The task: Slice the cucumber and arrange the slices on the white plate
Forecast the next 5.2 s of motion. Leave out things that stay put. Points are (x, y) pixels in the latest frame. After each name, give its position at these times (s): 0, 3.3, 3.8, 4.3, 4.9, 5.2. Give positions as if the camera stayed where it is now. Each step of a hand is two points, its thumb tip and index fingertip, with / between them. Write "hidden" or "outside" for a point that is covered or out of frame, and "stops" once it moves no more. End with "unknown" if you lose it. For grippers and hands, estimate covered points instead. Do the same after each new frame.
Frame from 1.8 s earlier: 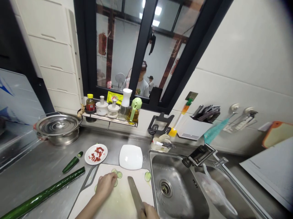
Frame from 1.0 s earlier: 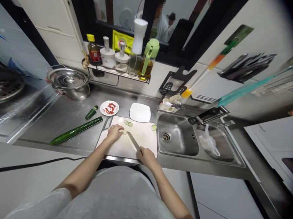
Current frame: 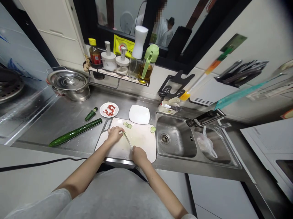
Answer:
kitchen knife: (129, 142) hidden hidden (141, 145) (133, 149) (131, 148)
thin cucumber slice: (124, 134) (114, 132) (114, 132) hidden hidden hidden
thin cucumber slice: hidden hidden (128, 132) (124, 137) stops
left hand: (122, 133)/(124, 132) (130, 126)/(131, 126) (128, 131)/(128, 131) (122, 135)/(124, 134) stops

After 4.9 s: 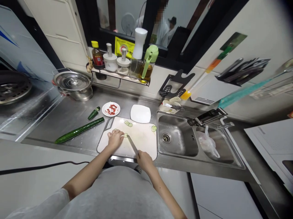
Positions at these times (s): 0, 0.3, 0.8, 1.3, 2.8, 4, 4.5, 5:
kitchen knife: (134, 147) (133, 146) (131, 144) (132, 145) hidden hidden hidden (141, 148)
thin cucumber slice: (125, 136) (126, 135) (126, 135) (126, 135) (116, 131) stops
thin cucumber slice: hidden hidden hidden hidden hidden hidden (131, 125) (126, 137)
left hand: (122, 136)/(124, 135) (124, 135)/(125, 134) (124, 135)/(125, 134) (124, 135)/(125, 134) (114, 130)/(116, 130) (130, 124)/(131, 124) (129, 125)/(130, 126) (123, 136)/(126, 136)

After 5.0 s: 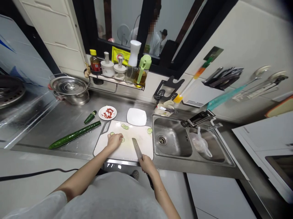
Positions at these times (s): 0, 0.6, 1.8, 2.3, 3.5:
kitchen knife: (138, 150) (131, 150) (128, 150) stops
right hand: (141, 159)/(140, 160) (137, 159)/(136, 160) (134, 160)/(132, 159) stops

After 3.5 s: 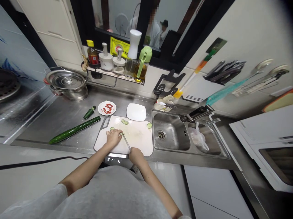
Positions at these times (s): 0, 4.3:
kitchen knife: (127, 143) (139, 144)
right hand: (133, 153)/(131, 152) (143, 150)/(139, 150)

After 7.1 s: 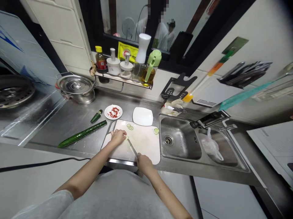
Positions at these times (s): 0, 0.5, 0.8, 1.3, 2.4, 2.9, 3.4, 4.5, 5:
kitchen knife: (133, 148) (141, 149) (146, 150) (145, 149) (145, 150) (145, 150) (145, 150) (134, 150) (132, 149)
thin cucumber slice: (127, 138) (128, 138) (128, 143) (119, 137) hidden hidden hidden hidden hidden
thin cucumber slice: hidden hidden hidden hidden hidden (132, 128) (128, 140) stops
left hand: (125, 136)/(126, 135) (125, 137)/(127, 138) (127, 142)/(128, 142) (118, 136)/(119, 135) (129, 129)/(131, 126) (131, 128)/(132, 128) (126, 138)/(128, 137) (124, 140)/(126, 139) (124, 139)/(126, 138)

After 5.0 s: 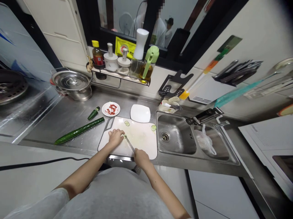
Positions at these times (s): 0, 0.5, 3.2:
kitchen knife: (130, 145) (130, 144) (144, 146)
left hand: (122, 136)/(124, 135) (122, 136)/(125, 135) (126, 124)/(129, 122)
right hand: (137, 154)/(135, 153) (136, 153)/(135, 153) (147, 152)/(145, 154)

